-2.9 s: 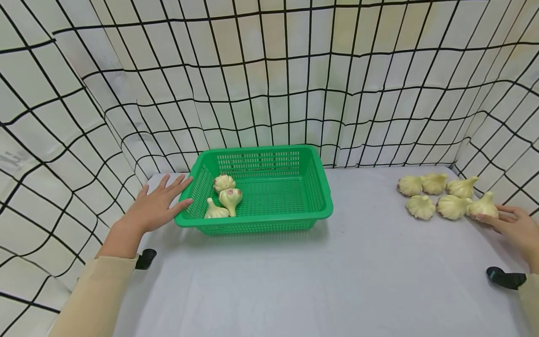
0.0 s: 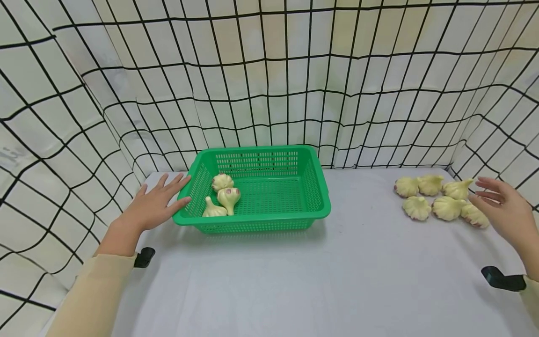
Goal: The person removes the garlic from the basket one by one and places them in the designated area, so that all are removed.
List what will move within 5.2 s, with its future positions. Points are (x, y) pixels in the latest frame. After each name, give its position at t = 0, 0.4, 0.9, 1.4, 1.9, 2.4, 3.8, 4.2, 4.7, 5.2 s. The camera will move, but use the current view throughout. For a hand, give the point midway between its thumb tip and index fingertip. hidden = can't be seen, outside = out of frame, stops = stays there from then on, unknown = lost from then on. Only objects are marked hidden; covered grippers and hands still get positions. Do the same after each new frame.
white garlic bulb: (228, 197) (228, 197) (228, 197) (228, 197) (228, 197) (228, 197) (228, 200) (235, 198) (238, 192) (242, 190)
right hand: (462, 185) (424, 168) (371, 149) (313, 141) (270, 140) (238, 157) (214, 201) (216, 204) (224, 195) (231, 190)

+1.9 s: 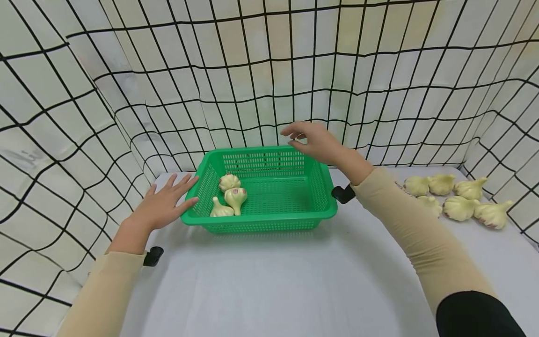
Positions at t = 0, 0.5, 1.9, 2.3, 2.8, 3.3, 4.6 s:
white garlic bulb: (236, 198) (236, 198) (235, 200) (241, 198) (244, 192) (248, 190) (258, 177)
right hand: (275, 140) (245, 158) (221, 201) (223, 204) (231, 195) (238, 190) (249, 178)

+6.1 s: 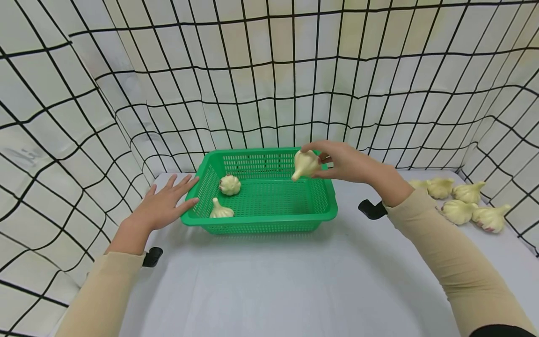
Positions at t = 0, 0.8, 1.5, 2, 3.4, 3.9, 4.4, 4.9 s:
white garlic bulb: (306, 164) (344, 163) (365, 177) (381, 185) (425, 217) (434, 232) (439, 235) (441, 236)
right hand: (297, 166) (333, 164) (357, 179) (374, 187) (413, 216) (422, 227) (427, 230) (430, 230)

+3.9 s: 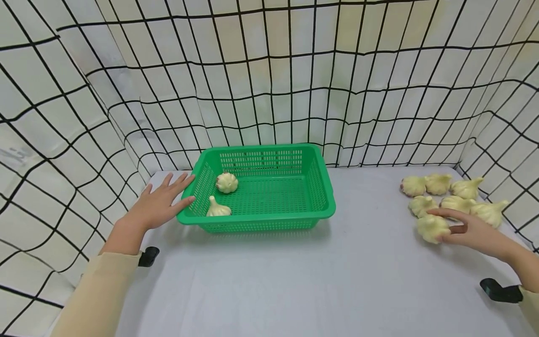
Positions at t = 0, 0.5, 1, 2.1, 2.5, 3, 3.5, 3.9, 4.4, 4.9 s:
right hand: (419, 223) (425, 226) (427, 226) (431, 225) (432, 228) (442, 213) (431, 191) (403, 177) (354, 167) (311, 171)

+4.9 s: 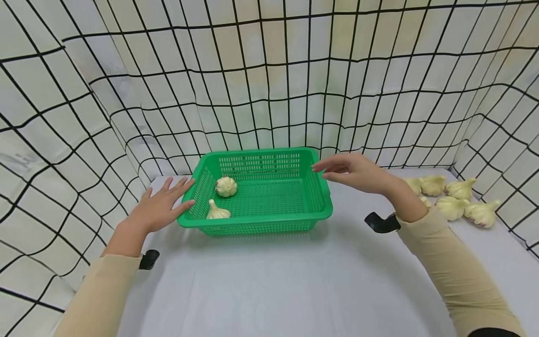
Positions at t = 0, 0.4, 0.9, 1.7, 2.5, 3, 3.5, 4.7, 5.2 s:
white garlic bulb: (217, 213) (217, 213) (217, 213) (217, 213) (217, 213) (215, 212) (216, 211) (235, 200) (242, 198)
right hand: (308, 174) (283, 179) (249, 190) (211, 206) (205, 210) (209, 212) (209, 211) (227, 198) (234, 198)

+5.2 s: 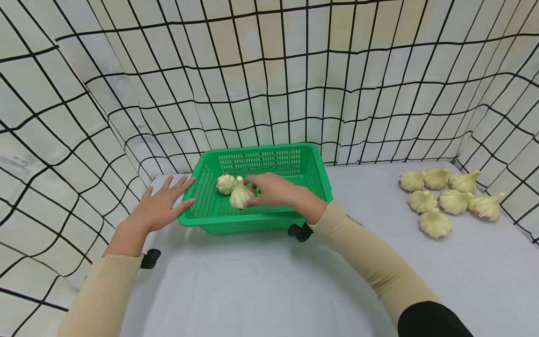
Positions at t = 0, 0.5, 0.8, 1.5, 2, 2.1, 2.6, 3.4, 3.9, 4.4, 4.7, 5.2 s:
white garlic bulb: (242, 196) (249, 196) (257, 192) (282, 192) (309, 190) (315, 191) (349, 199) (404, 197) (438, 203) (465, 206) (472, 209) (472, 221)
right hand: (234, 195) (242, 196) (250, 193) (277, 196) (303, 195) (308, 196) (341, 202) (400, 204) (432, 206) (462, 207) (467, 210) (469, 222)

